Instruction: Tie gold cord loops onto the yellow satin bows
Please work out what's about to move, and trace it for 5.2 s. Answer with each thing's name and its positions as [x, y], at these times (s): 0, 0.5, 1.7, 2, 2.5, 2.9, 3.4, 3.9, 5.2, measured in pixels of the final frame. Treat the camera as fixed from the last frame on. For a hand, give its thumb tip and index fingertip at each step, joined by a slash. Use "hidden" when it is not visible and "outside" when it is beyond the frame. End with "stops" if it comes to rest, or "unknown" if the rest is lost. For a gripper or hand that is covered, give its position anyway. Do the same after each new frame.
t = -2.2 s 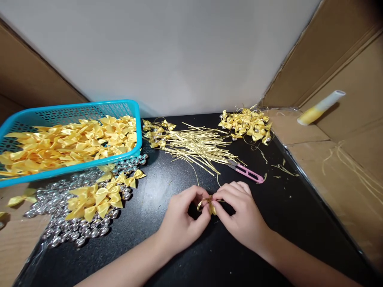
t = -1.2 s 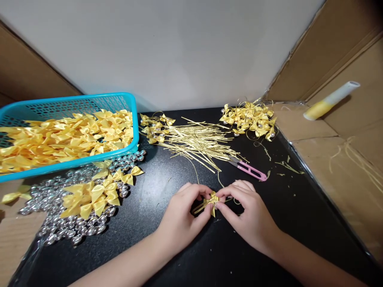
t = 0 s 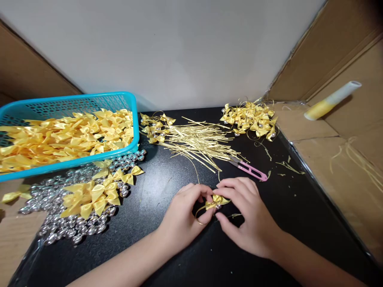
yellow satin bow: [217, 202] [213, 208] [199, 198] [202, 202] [207, 191] [207, 191] [207, 191] [207, 191] [213, 176]
gold cord with twist tie: [200, 212] [214, 225] [232, 193] [234, 199] [228, 208] [229, 206] [228, 200] [225, 195] [232, 192]
left hand: [212, 207]/[213, 200] [213, 211]/[213, 186] [203, 198]/[209, 193] [208, 203]/[216, 198] [223, 213]/[227, 211] [217, 205]/[221, 208] [212, 200]/[215, 206] [193, 178]/[193, 185] [181, 171]/[183, 164]
right hand: [221, 207]/[215, 196] [218, 211]/[212, 205] [241, 183]/[241, 192] [233, 189]/[230, 201] [222, 201]/[226, 216] [225, 196]/[233, 212] [228, 189]/[231, 203] [231, 188]/[234, 202] [234, 194]/[236, 209]

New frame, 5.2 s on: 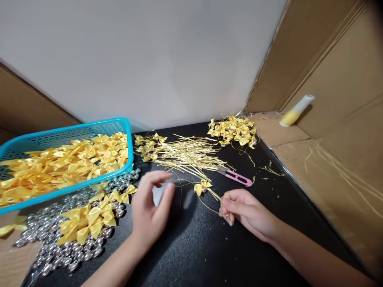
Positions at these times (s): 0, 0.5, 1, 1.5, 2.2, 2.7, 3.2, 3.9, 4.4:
gold cord with twist tie: [218, 200] [219, 206] [208, 210] [207, 208] [208, 213] [207, 214] [209, 215] [209, 217] [202, 204]
left hand: [172, 186]/[173, 179] [220, 218]/[220, 228] [216, 214]/[211, 230] [214, 215]/[212, 229] [215, 218]/[214, 231] [214, 217]/[214, 225] [216, 219]/[216, 225] [216, 219]/[215, 226] [206, 204]/[203, 216]
right hand: [219, 202]/[223, 216] [213, 204]/[217, 219] [215, 219]/[213, 209] [215, 209]/[214, 216] [218, 213]/[214, 221] [218, 213]/[213, 221] [220, 214]/[212, 223] [215, 213]/[209, 223] [232, 177]/[236, 169]

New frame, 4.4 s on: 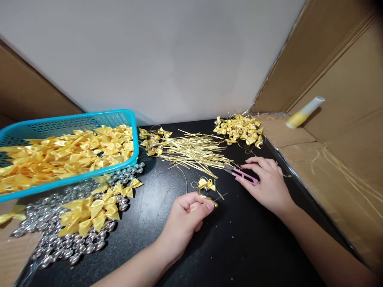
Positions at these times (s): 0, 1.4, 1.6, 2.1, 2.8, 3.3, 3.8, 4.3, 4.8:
gold cord with twist tie: [209, 201] [212, 203] [212, 203] [212, 203] [214, 206] stops
pink thread snips: [242, 175] [232, 203] [231, 204] [231, 204] [241, 173] [233, 214] stops
left hand: [215, 201]/[211, 212] [213, 211]/[208, 212] [214, 212]/[208, 214] [214, 211]/[207, 213] [216, 211]/[210, 216] [217, 214]/[212, 218] stops
right hand: [238, 176]/[242, 168] [231, 213]/[233, 199] [233, 214]/[233, 199] [232, 214]/[234, 201] [241, 176]/[239, 170] [235, 228]/[232, 203] [234, 222]/[232, 202] stops

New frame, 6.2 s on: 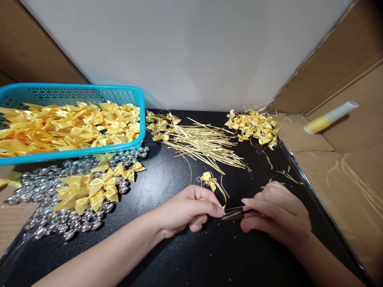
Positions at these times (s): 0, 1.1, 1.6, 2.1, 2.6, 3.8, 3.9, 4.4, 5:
pink thread snips: [242, 212] [245, 215] [243, 212] [247, 214] [243, 212] [247, 167] [248, 167] [248, 169] [252, 170]
left hand: [224, 214]/[218, 216] [224, 214]/[217, 215] [224, 215]/[218, 215] [224, 215]/[218, 215] [224, 215]/[218, 215] [236, 225]/[224, 229] [236, 220]/[224, 225] [233, 211]/[223, 220] [229, 209]/[224, 215]
right hand: [242, 219]/[243, 203] [247, 226]/[245, 203] [244, 221]/[244, 204] [248, 225]/[245, 204] [242, 223]/[242, 203] [245, 169]/[243, 166] [245, 168]/[244, 166] [243, 172]/[241, 165] [235, 209]/[232, 213]

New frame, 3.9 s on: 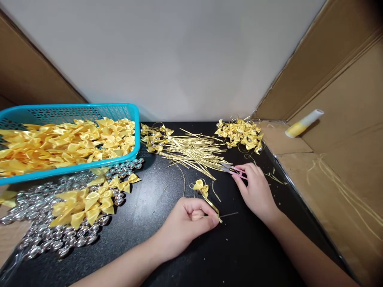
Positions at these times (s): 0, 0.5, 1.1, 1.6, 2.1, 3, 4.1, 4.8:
left hand: [225, 221]/[215, 228] [222, 213]/[215, 223] [219, 212]/[215, 218] [218, 214]/[214, 221] [219, 217]/[217, 222] [219, 209]/[218, 216] [220, 214]/[215, 223] [220, 214]/[216, 221]
right hand: [234, 173]/[234, 171] [233, 176]/[231, 170] [224, 211]/[220, 215] [224, 209]/[219, 213] [224, 211]/[220, 215] [217, 218]/[218, 217] [220, 215]/[225, 227] [220, 215]/[220, 221]

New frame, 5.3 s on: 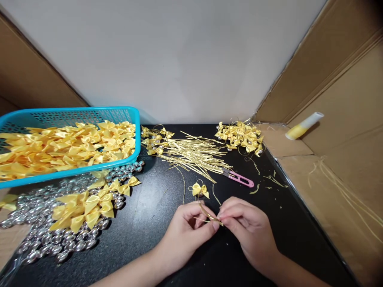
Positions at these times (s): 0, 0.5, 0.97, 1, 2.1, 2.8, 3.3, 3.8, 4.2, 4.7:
gold cord with twist tie: [212, 217] [208, 216] [210, 210] [210, 210] [210, 210] [209, 215] [218, 210] [223, 206] [221, 207] [221, 212]
left hand: [222, 222]/[217, 230] [223, 220]/[216, 225] [220, 216]/[217, 222] [220, 216]/[218, 221] [220, 215]/[218, 224] [222, 220]/[215, 228] [220, 220]/[205, 232] [223, 221]/[206, 233] stops
right hand: [220, 216]/[218, 224] [216, 214]/[214, 220] [226, 209]/[219, 218] [226, 209]/[219, 218] [222, 208]/[222, 216] [216, 218]/[215, 221] [223, 206]/[225, 215] [227, 201]/[228, 210] [230, 197]/[227, 205] [235, 210]/[223, 203]

